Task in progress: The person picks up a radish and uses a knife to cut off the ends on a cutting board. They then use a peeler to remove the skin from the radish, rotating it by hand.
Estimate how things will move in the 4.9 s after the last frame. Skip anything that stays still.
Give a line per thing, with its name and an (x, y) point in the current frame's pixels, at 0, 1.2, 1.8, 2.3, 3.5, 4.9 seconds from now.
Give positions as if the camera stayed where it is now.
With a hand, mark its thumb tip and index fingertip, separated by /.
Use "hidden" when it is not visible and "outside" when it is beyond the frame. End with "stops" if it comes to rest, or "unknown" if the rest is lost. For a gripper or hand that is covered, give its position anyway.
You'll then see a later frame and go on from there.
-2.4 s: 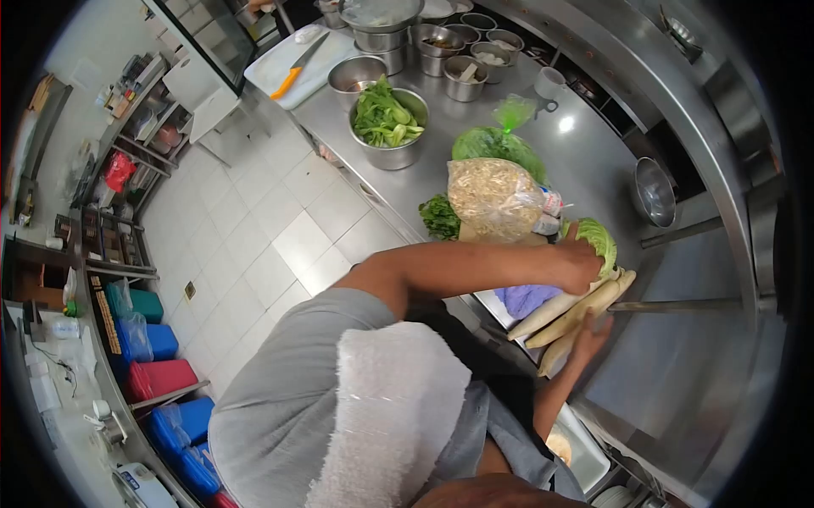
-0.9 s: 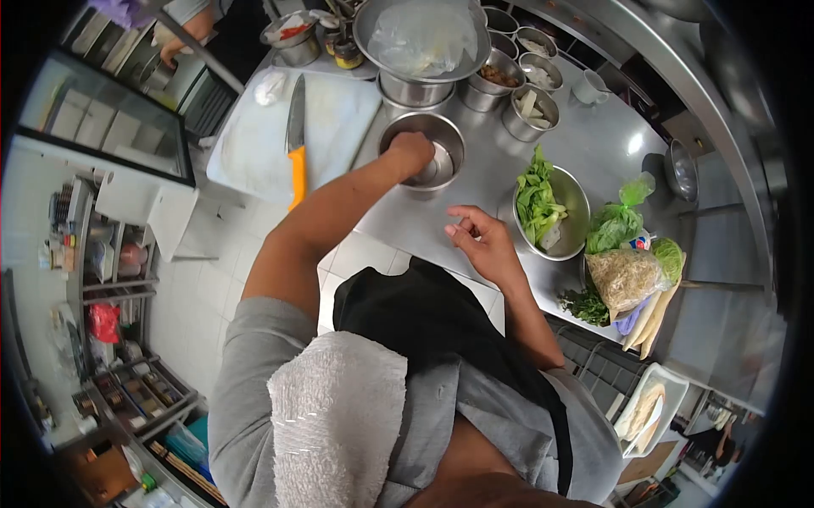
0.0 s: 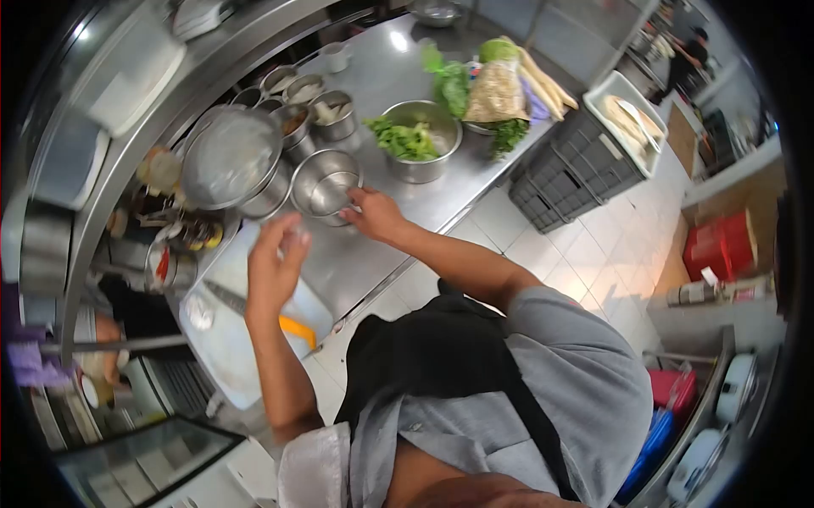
orange-handled chef's knife: (254, 314) (254, 314) (254, 314) (254, 314) (253, 317) (233, 336)
thick white radish (upper section): (542, 83) (540, 76) (549, 70) (587, 64) (309, 234) (234, 283)
slender yellowish radish: (552, 84) (545, 73) (558, 95) (525, 62) (359, 210) (359, 210)
small empty steel pot: (327, 187) (326, 160) stops
left hand: (306, 239)/(297, 218) (559, 105)/(544, 103) (568, 88)/(561, 94) (599, 120)/(579, 112) (274, 330)/(256, 327) (235, 354)/(221, 336)
right hand: (343, 215)/(348, 189) (554, 90)/(546, 88) (559, 85)/(553, 95) (555, 88)/(556, 85) (339, 244)/(322, 216) (266, 297)/(250, 266)

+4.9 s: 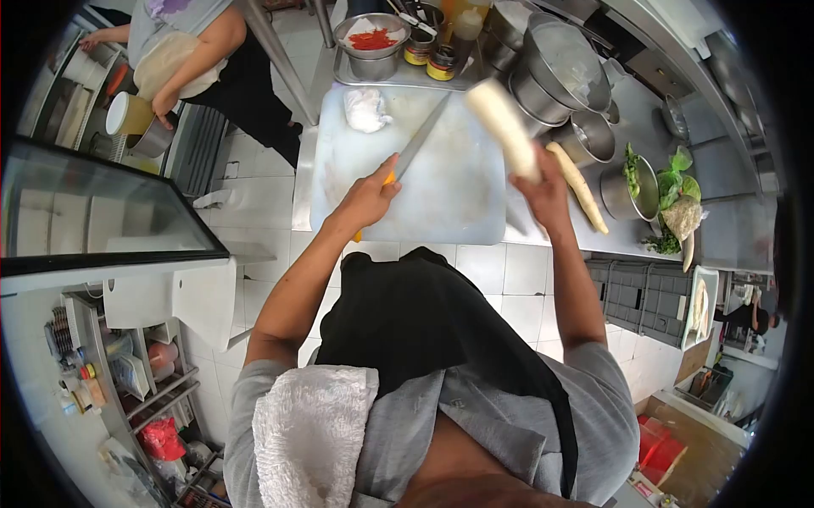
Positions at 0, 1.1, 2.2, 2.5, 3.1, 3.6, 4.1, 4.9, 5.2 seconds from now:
orange-handled chef's knife: (401, 165) (377, 174) (471, 180) (466, 183) (387, 191) (391, 217) (396, 194) (421, 215) (397, 203)
thick white radish (upper section): (511, 140) (545, 169) (489, 150) (491, 123) stops
tapered lower half of white radish: hidden hidden hidden (554, 186) (554, 206) stops
slender yellowish radish: (579, 187) (579, 187) (579, 187) (579, 187) (546, 165) (474, 185) (527, 146) (498, 172) (612, 215)
left hand: (397, 184)/(392, 154) (378, 197)/(368, 167) (454, 208)/(459, 178) (452, 211)/(458, 179) (385, 240)/(372, 209) (380, 263)/(372, 229) (393, 225)/(383, 197) (428, 245)/(412, 217) (405, 249)/(389, 220)
right hand: (514, 177)/(528, 144) (529, 192)/(543, 169) (508, 200)/(524, 180) (541, 200)/(564, 185) (550, 191)/(562, 164) (456, 189)/(457, 160) (509, 154)/(517, 132) (532, 177)/(527, 171) (614, 195)/(615, 196)

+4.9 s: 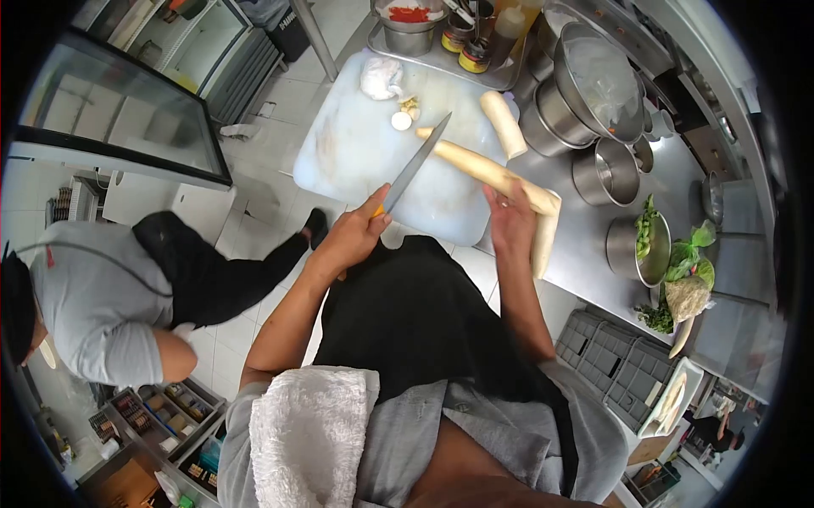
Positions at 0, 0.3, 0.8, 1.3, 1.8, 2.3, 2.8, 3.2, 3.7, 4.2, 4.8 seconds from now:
orange-handled chef's knife: (397, 190) (373, 171) (335, 159) (298, 174) (324, 157) (327, 149) (405, 121) (393, 128) (387, 139) stops
slender yellowish radish: (490, 171) (605, 261) (583, 247) stops
clear plastic bag: (600, 81) (600, 81) (600, 81) (600, 81) (600, 81) (600, 81) (598, 81) (598, 92) (646, 87) (556, 131) (282, 18)
glass refrigerator door: (121, 112) (121, 112) (121, 112) (121, 112) (121, 112) (121, 112) (121, 112) (121, 112) (121, 112) (76, 115) (83, 64)
small radish end pieces: (408, 108) (408, 108) (408, 108) (417, 104) (504, 100) (593, 108) stops
left hand: (386, 218)/(382, 187) (359, 213)/(356, 181) (319, 198)/(312, 169) (285, 223)/(281, 198) (300, 201)/(299, 172) (308, 198)/(306, 170) (386, 151)/(390, 121) (363, 160)/(364, 137) (328, 160)/(330, 142) (68, 155)/(68, 155) (67, 151)/(68, 147)
right hand: (525, 187)/(523, 180) (615, 241)/(617, 242) (473, 169)/(511, 143) (408, 102)/(413, 91) (578, 29)/(605, 25) (433, 136)/(434, 129) (613, 78)/(626, 74) (606, 79)/(618, 83) (666, 104)/(674, 110) (569, 170)/(568, 161) (289, 22)/(297, 23)

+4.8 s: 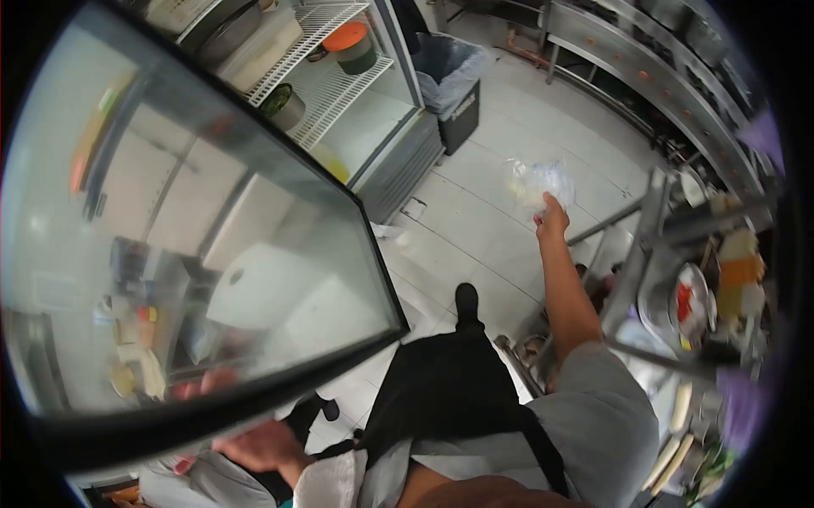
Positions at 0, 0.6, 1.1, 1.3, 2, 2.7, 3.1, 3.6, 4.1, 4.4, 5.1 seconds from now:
orange-handled chef's knife: (620, 421) (620, 421) (620, 421) (620, 421) (628, 410) (620, 398) stops
clear plastic bag: (539, 184) (427, 47) hidden hidden hidden hidden hidden hidden hidden hidden hidden
glass refrigerator door: (197, 241) (229, 155) outside hidden hidden hidden hidden hidden hidden hidden hidden
left hand: (216, 422)/(199, 382) (182, 391)/(176, 347) outside unknown
right hand: (545, 192)/(547, 192) (456, 92)/(453, 93) (435, 446)/(426, 433) (498, 492)/(496, 479) (632, 475)/(638, 465) (636, 451)/(649, 444) stops

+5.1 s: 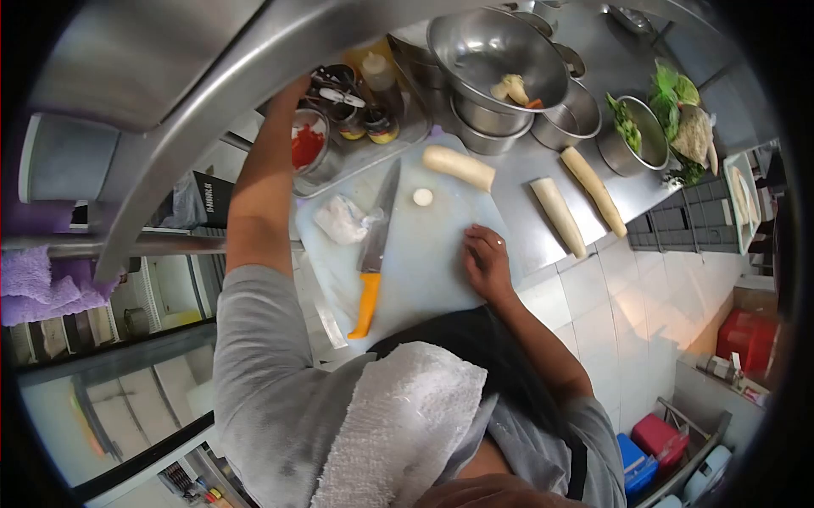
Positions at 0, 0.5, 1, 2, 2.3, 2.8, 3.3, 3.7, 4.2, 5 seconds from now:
thick white radish (upper section): (459, 168) (450, 164) (485, 212) (478, 244) (471, 245) (490, 237) (488, 238) (495, 263) (486, 235) (491, 237)
black-handled vegetable peeler: hidden (272, 156) (429, 260) (159, 434) (326, 354) (470, 303) (479, 302) (437, 240) (476, 299) (480, 296)
glass refrigerator door: (127, 400) (127, 400) (127, 400) (171, 382) (191, 408) (171, 375) stops
left hand: (309, 65)/(299, 65) (273, 189)/(275, 172) (436, 299)/(435, 285) (140, 433)/(141, 428) (331, 349)/(334, 335) (460, 323)/(454, 303) (470, 320)/(462, 301) (437, 252)/(429, 245) (468, 316)/(462, 300) (471, 311)/(465, 295)
right hand: (469, 252)/(469, 244) (448, 191)/(451, 171) (488, 193)/(460, 204) (487, 228)/(456, 248) (490, 234)/(453, 242) (503, 225)/(471, 239) (504, 226)/(473, 235) (507, 246)/(476, 256) (494, 221)/(464, 231) (501, 223)/(468, 234)

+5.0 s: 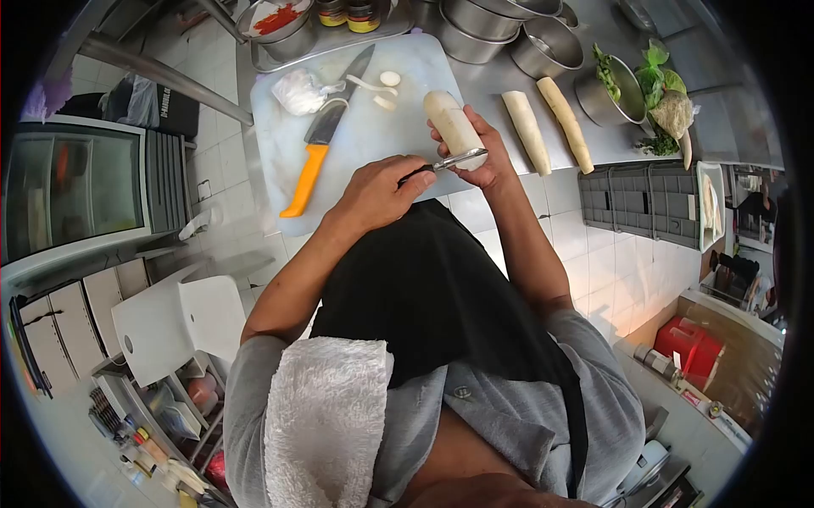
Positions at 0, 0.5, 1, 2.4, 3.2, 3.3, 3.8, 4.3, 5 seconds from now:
black-handled vegetable peeler: (440, 165) (423, 117) (420, 131) (440, 171) (442, 166) (422, 122) (444, 172) (427, 119) (410, 101)
left hand: (429, 177)/(423, 164) (415, 132)/(409, 131) (415, 139)/(411, 135) (431, 184)/(425, 172) (429, 172)/(423, 163) (416, 140)/(409, 136) (433, 184)/(425, 181) (418, 135)/(410, 133) (406, 110)/(400, 114)
right hand: (471, 104)/(433, 112) (479, 116)/(445, 124) (472, 112)/(437, 121) (472, 108)/(437, 118) (470, 111)/(436, 123) (469, 117)/(436, 133) (476, 107)/(442, 118) (476, 115)/(446, 125) (472, 109)/(438, 121)

